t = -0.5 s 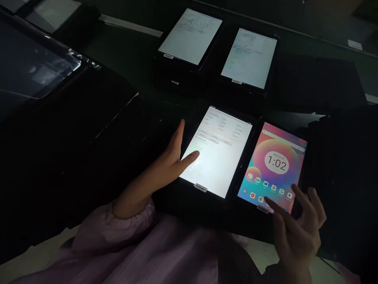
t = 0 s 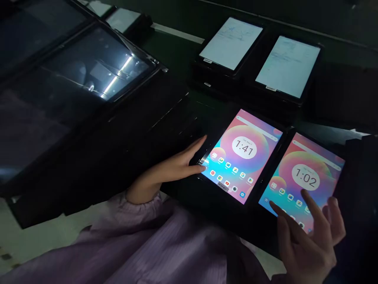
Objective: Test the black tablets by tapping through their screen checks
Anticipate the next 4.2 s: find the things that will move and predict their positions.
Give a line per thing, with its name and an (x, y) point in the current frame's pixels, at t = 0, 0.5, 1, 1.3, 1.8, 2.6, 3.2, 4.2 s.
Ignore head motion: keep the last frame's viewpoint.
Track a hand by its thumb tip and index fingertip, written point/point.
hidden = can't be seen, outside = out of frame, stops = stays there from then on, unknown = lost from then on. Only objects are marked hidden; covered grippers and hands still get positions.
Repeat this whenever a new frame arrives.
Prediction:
left hand: (206, 165)/(206, 133) (209, 165)/(207, 134) (210, 165)/(207, 133) (211, 143)/(208, 127) (206, 123)/(215, 124) (208, 125)/(212, 129) (208, 127)/(211, 131) (209, 133)/(211, 132)
right hand: (278, 213)/(274, 205) (296, 224)/(290, 214) (286, 219)/(279, 212) (335, 217)/(324, 201) (331, 197)/(318, 184) (315, 197)/(302, 187) (316, 191)/(305, 182) (326, 192)/(313, 182)

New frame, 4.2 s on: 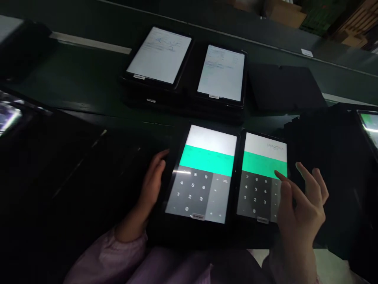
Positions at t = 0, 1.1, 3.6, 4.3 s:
left hand: (165, 158)/(169, 153) (180, 168)/(176, 145) unknown
right hand: (278, 181)/(268, 174) (231, 182)/(225, 173) (276, 190)/(276, 175) (236, 196)/(228, 188)

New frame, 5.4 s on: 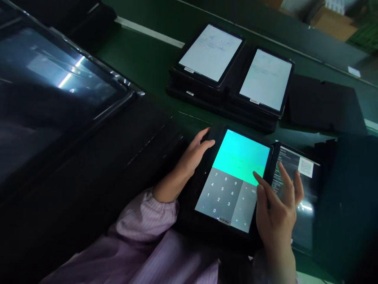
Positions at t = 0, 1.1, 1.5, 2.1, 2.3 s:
left hand: (213, 139)/(210, 128) (214, 141)/(212, 128) (219, 170)/(210, 131) (220, 163)/(213, 129) (218, 159)/(214, 126)
right hand: (256, 187)/(251, 176) (260, 190)/(253, 180) (232, 193)/(224, 182) (258, 184)/(251, 177) (251, 183)/(244, 173)

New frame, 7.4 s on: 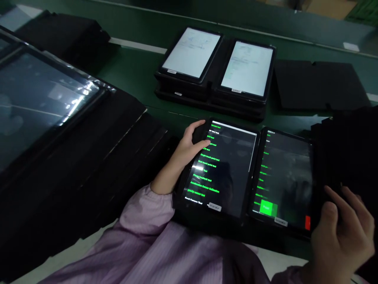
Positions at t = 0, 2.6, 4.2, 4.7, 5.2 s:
black tray holding two tablets: (32, 106) (47, 168) (237, 156) (226, 154) (246, 186)
right hand: (322, 198)/(332, 185) (190, 203)/(201, 166) (343, 201)/(325, 185) (320, 136)/(318, 129) (350, 168)/(332, 155)

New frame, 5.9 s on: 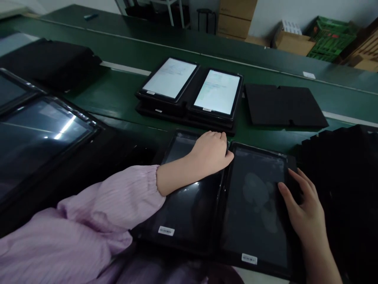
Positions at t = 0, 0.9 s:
left hand: (226, 149)/(222, 142) (172, 164)/(168, 142)
right hand: (279, 182)/(284, 170) (295, 185)/(292, 177)

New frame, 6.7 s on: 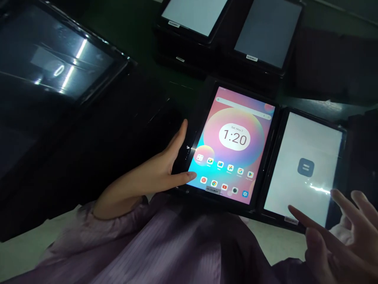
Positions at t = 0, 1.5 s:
left hand: (198, 171)/(185, 119) (183, 113)/(186, 110)
right hand: (305, 218)/(307, 215) (328, 175)/(314, 164)

